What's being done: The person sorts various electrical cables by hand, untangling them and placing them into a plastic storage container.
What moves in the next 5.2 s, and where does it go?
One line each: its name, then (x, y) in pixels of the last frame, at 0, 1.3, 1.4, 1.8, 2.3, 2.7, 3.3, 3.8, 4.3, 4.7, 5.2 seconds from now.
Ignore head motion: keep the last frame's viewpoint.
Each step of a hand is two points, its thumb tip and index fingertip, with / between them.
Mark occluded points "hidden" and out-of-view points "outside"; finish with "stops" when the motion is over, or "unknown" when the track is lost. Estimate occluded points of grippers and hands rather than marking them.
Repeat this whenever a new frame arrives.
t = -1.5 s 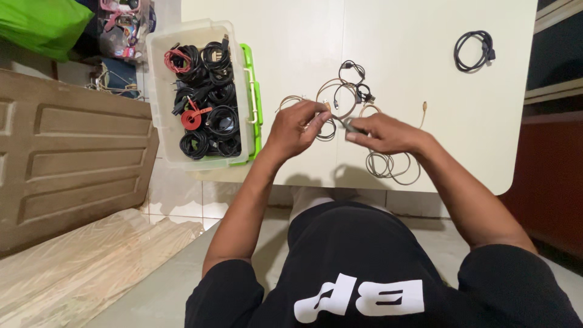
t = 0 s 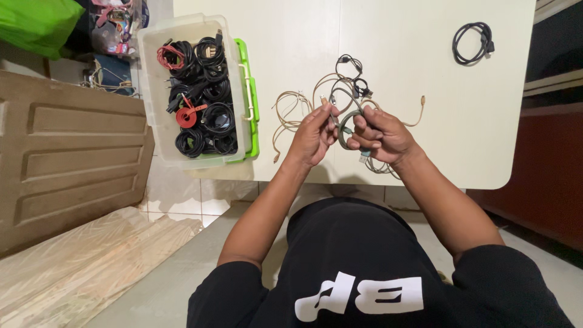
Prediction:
gray-green cable: (349, 128) (341, 128) (340, 125) (346, 122) (355, 114) (361, 101) (365, 97) (350, 103) (339, 114) (344, 108) (332, 113)
left hand: (324, 105)/(334, 114) (343, 129)/(346, 128) (346, 130)/(349, 128) (347, 128)/(348, 142) (350, 129)/(350, 139) (350, 134)/(347, 142) (343, 123)/(350, 126) (337, 116)/(339, 109) (343, 120)/(339, 108) (334, 125)/(332, 120) (334, 120)/(338, 116)
right hand: (368, 105)/(364, 125) (351, 122)/(348, 137) (347, 126)/(347, 139) (347, 129)/(354, 137) (358, 118)/(362, 130) (377, 95)/(370, 108) (389, 85)/(381, 99) (371, 85)/(363, 100) (351, 102)/(346, 112) (359, 91)/(353, 104) (345, 102)/(342, 112)

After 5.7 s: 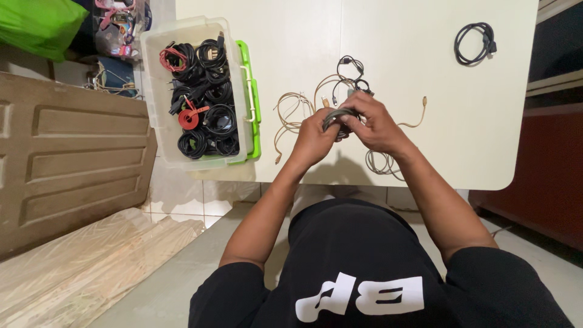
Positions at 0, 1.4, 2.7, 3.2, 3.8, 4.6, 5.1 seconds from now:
gray-green cable: (338, 117) (309, 104) (225, 118) (231, 115) stops
long tan USB cable: (314, 100) (314, 100) (314, 100) (314, 100) (330, 93) (342, 51) (354, 27)
left hand: (339, 122)/(344, 118) (329, 115)/(326, 107) (228, 122)/(215, 111) (300, 127)/(301, 125) (300, 116)/(301, 114) (322, 89)/(311, 62) (337, 47)/(336, 54)
right hand: (342, 119)/(339, 115) (326, 98)/(320, 94) (386, 79)/(383, 82) (361, 112)/(361, 113) (357, 119)/(353, 111) (352, 86)/(351, 84) outside

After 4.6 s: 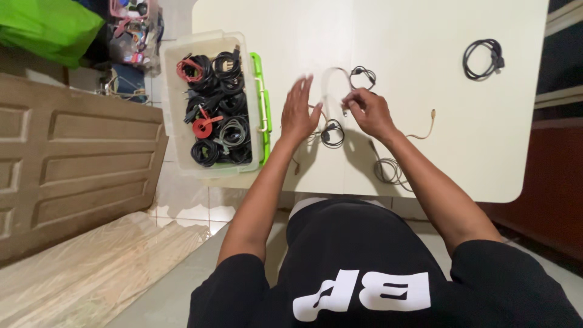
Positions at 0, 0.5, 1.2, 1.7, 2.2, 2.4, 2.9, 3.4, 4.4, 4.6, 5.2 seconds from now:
long tan USB cable: (333, 73) (345, 54) (429, 57) (380, 28) (396, 53) (401, 39) (440, 27) (433, 33) (327, 53) (327, 72) (366, 92)
left hand: (320, 104)/(310, 79) (333, 65)/(332, 72) (293, 56)/(290, 70) (282, 53)/(287, 56) (373, 61)/(369, 60) (334, 40)/(324, 57) (304, 46)/(298, 55) (277, 45)/(278, 44) (289, 71)/(281, 61) (329, 63)/(316, 40) (356, 94)/(349, 95)
right hand: (349, 102)/(348, 100) (544, 15)/(538, 15) (582, 58)/outside (449, 67)/(445, 56) (398, 75)/(390, 77) (453, 64)/(453, 65) unknown

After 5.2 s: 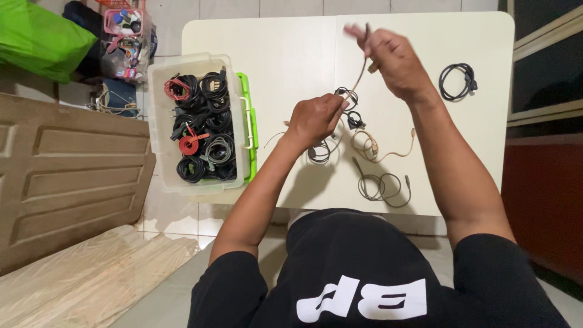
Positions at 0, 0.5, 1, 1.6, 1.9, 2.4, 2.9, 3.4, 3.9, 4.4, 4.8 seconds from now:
long tan USB cable: (355, 84) (321, 98) (359, 76) (334, 93) (333, 112) (391, 43) (338, 108) (379, 72) (346, 108) (338, 129) (338, 122)
left hand: (345, 102)/(339, 103) (313, 77)/(305, 79) (325, 91)/(320, 103) (322, 89)/(314, 94) (322, 78)/(311, 86) (353, 105)/(347, 116) (326, 89)/(319, 92) (335, 111)/(344, 119) (334, 127)/(332, 140) (323, 118)/(323, 114) (331, 112)/(335, 116)
right hand: (372, 39)/(369, 57) (337, 107)/(332, 126) (400, 75)/(384, 98) (342, 98)/(341, 112) (351, 129)/(342, 141) (426, 45)/(409, 69) (348, 115)/(346, 132) (412, 64)/(393, 89) (348, 110)/(349, 117) (346, 116)/(346, 137) (352, 100)/(353, 125)

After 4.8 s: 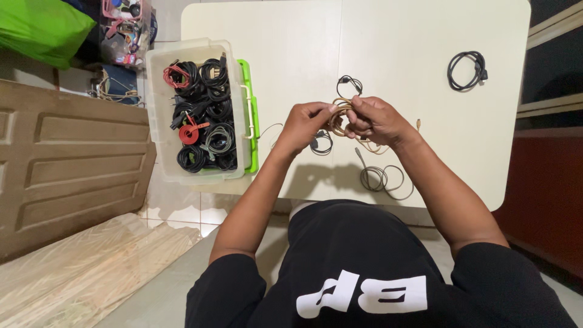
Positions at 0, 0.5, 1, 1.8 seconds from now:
long tan USB cable: (342, 117) (339, 115) (342, 114) (352, 122)
left hand: (334, 106)/(338, 111) (326, 110)/(344, 119) (342, 122)/(349, 129) (355, 135)/(356, 129)

